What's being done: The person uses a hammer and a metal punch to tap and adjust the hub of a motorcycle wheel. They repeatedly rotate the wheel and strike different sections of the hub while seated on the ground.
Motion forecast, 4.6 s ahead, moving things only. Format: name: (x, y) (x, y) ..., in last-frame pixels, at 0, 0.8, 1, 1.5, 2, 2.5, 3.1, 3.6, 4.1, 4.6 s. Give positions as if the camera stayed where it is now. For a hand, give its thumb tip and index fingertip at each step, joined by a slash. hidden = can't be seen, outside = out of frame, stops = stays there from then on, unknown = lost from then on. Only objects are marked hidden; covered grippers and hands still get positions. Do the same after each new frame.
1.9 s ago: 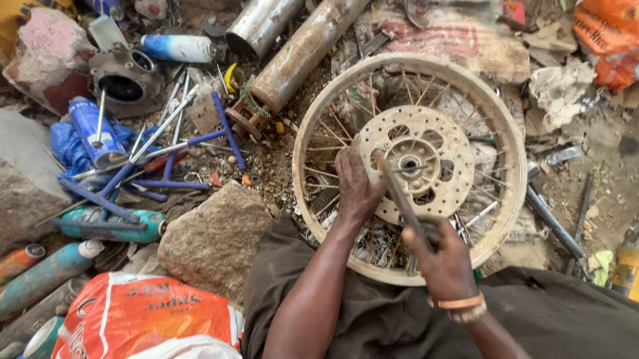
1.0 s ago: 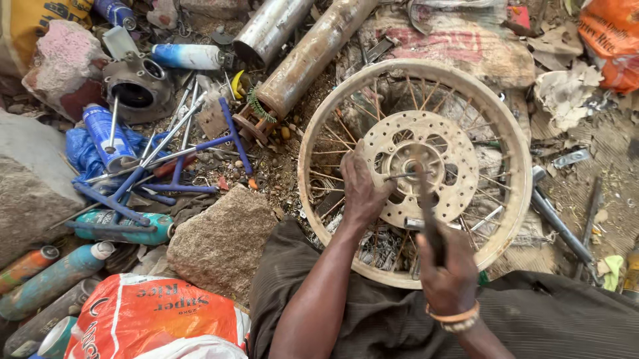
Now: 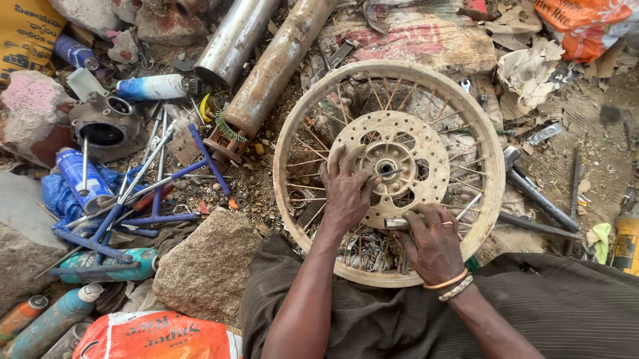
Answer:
chrome T-shaped socket wrench: (401, 234) (437, 160) (423, 158) (420, 155) (392, 162) (371, 148) (404, 146) (522, 177) (520, 240) (520, 240)
thin metal hex key: (385, 176) (389, 175) (385, 177) (375, 182) (353, 184) (354, 180) (375, 182) (355, 161) (388, 150) (377, 142)
left hand: (381, 179)/(373, 186) (380, 180)/(371, 195) (379, 180)/(371, 184) (468, 275)/(466, 236) (462, 286)/(459, 280) (450, 278)/(450, 255) (405, 223)/(395, 208) (352, 149)/(358, 145) (372, 148)/(375, 145) (375, 154)/(376, 140)
right hand: (398, 236)/(409, 214) (450, 150)/(462, 148) (436, 140)/(452, 126) (436, 148)/(451, 138) (421, 156)/(437, 155) (388, 117)/(403, 113) (421, 123)/(439, 113) (536, 157)/(559, 160) (501, 192)/(513, 182) (386, 150)/(384, 144)

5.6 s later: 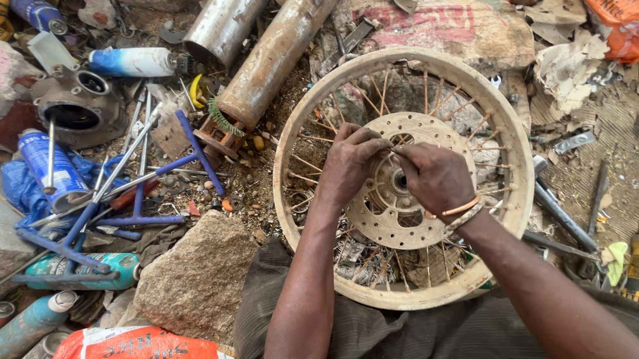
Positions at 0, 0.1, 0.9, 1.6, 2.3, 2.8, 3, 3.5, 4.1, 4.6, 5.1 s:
flat dark metal bar with rusty tip: (560, 246) (560, 246) (560, 246) (592, 219) (492, 206) (407, 185) (402, 185) (416, 181) (418, 184) (409, 192) (430, 176)
thin metal hex key: (392, 148) (391, 149) (391, 162) (393, 160) (394, 151) (398, 146) stops
left hand: (386, 160)/(391, 143) (384, 160)/(390, 144) (372, 153)/(371, 148) (375, 159)/(372, 150) (382, 155)/(380, 146) (388, 153)/(388, 147) (389, 153)/(390, 148) (392, 153)/(391, 148) (389, 152)/(388, 148) (389, 153)/(378, 118) (388, 153)/(376, 119)
right hand: (398, 156)/(400, 153) (397, 157)/(397, 154) (548, 220)/(553, 219) (554, 230)/(564, 221) (463, 238)/(461, 223) (407, 218)/(404, 199) (406, 219)/(399, 204) (411, 219)/(405, 204) (415, 221)/(403, 211) (418, 223)/(410, 210) (427, 222)/(418, 209)

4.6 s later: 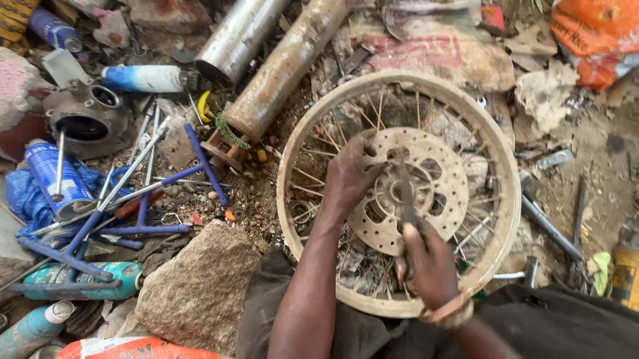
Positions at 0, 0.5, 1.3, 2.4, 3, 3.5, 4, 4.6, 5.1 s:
spoked motorcycle wheel with brake disc: (399, 191) (400, 192) (399, 193) (385, 196) (388, 194) (393, 195) stops
flat dark metal bar with rusty tip: (407, 199) (425, 185) (396, 190) (528, 220) (528, 220) (528, 220) hidden hidden hidden
chrome T-shaped socket wrench: (517, 275) (517, 275) (517, 275) (475, 284) (481, 273) (552, 223) (471, 245) (474, 201) (460, 203)
thin metal hex key: (392, 164) (395, 164) (377, 163) (388, 180) (393, 171) (392, 172) (390, 173) (390, 173) (395, 175)
left hand: (385, 168)/(374, 136) (384, 169)/(373, 137) (382, 168)/(371, 139) (379, 182)/(366, 175) (387, 176)/(374, 166) (436, 194)/(431, 184) (464, 267)/(456, 246) (474, 246)/(459, 234) (433, 240)/(447, 208)
right hand: (415, 233)/(406, 222) (423, 233)/(413, 221) (410, 231)/(403, 221) (499, 284)/(487, 269) (492, 275)/(485, 267) (565, 207)/(565, 214) (483, 214)/(470, 223) (502, 219)/(491, 203) (492, 205)/(480, 203)

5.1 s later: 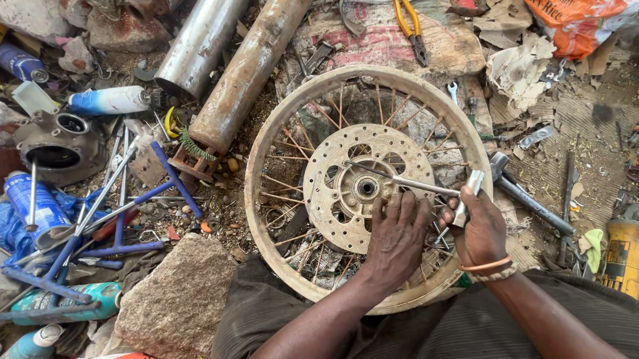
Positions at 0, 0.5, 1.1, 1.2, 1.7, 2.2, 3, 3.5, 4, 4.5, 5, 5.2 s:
chrome T-shaped socket wrench: (442, 190) (440, 190) (431, 186) (427, 184) (410, 177) (413, 171) (384, 129) (318, 139) (295, 202) (298, 185) (325, 206) (371, 197)
thin metal hex key: (371, 170) (370, 169) (367, 166) (365, 164) (361, 163) (364, 164) (361, 160) (343, 164) (343, 170) (339, 155) (341, 166) (347, 164)
left hand: (413, 232)/(424, 199) (406, 230)/(422, 195) (411, 234)/(423, 194) (413, 232)/(419, 191) (418, 233)/(408, 186) (419, 227)/(416, 186) (412, 233)/(418, 191) (428, 219)/(423, 185) (449, 242)/(423, 186) (229, 189)/(220, 181) (247, 188)/(238, 169) (248, 193)/(240, 172)
right hand: (470, 191)/(458, 190) (466, 190)/(455, 188) (457, 187)/(444, 185) (450, 183)/(438, 182) (433, 155)/(443, 165) (440, 156)/(440, 149) (382, 86)/(395, 88) (251, 106)/(290, 108) (276, 259)/(284, 252) (270, 216)/(254, 172) (320, 248)/(295, 224) (388, 252)/(367, 241)

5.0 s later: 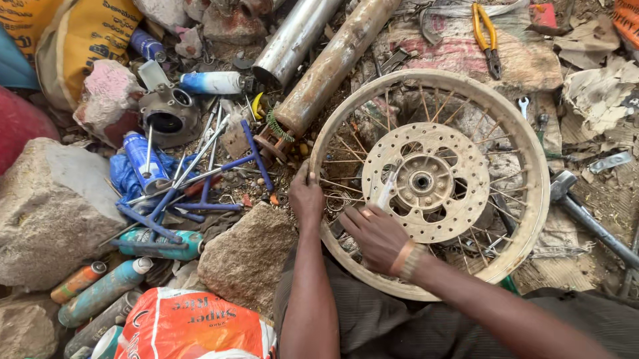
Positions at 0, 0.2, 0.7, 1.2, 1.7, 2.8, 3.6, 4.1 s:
chrome T-shaped socket wrench: (382, 199) (427, 197) (437, 209) (460, 174) (444, 142) (369, 213) (365, 226) (383, 210)
thin metal hex key: (398, 167) (406, 164) (414, 173) (411, 164) (407, 164) (405, 179) (400, 184) (412, 171)
left hand: (311, 174)/(305, 156) (310, 178)/(305, 159) (424, 171)/(416, 151) (422, 168)/(413, 156) (332, 137)/(307, 132) (341, 157)/(322, 163) (321, 150)/(315, 151) (317, 154)/(317, 160)
right hand: (370, 239)/(349, 213) (436, 253)/(417, 239) (425, 242)/(474, 213) (482, 203)/(490, 189) (466, 130)/(475, 116) (398, 273)/(383, 258) (343, 253)/(354, 245) (371, 240)/(377, 240)

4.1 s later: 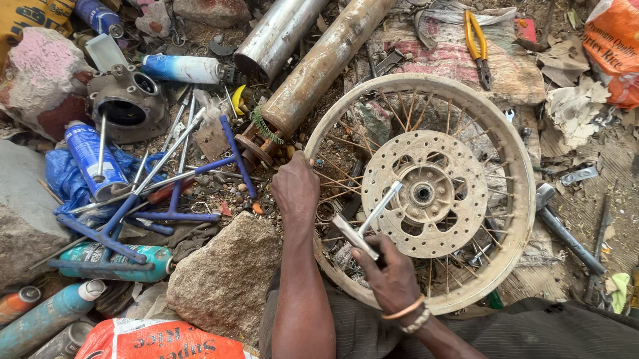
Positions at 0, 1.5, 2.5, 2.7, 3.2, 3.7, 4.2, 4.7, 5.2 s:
chrome T-shaped socket wrench: (371, 218) (358, 191) (433, 220) (440, 169) (367, 220) (354, 228) (419, 234) (355, 178) (377, 237)
thin metal hex key: (402, 178) (396, 180) (407, 183) (406, 184) (402, 187) (383, 186) (394, 191) (403, 194) (396, 189)
left hand: (301, 156)/(300, 163) (353, 167)/(350, 189) (301, 164)/(304, 148) (304, 161)/(309, 145) (344, 155)/(339, 148) (376, 201)/(363, 208) (300, 160)/(297, 152) (296, 162)/(303, 146) (380, 226)/(375, 228)
right hand: (359, 251)/(364, 250) (339, 245)/(342, 229) (461, 231)/(465, 222) (451, 145)/(462, 142) (367, 271)/(352, 265) (359, 260)/(363, 249) (451, 239)/(460, 227) (315, 189)/(302, 177) (378, 294)/(373, 278)

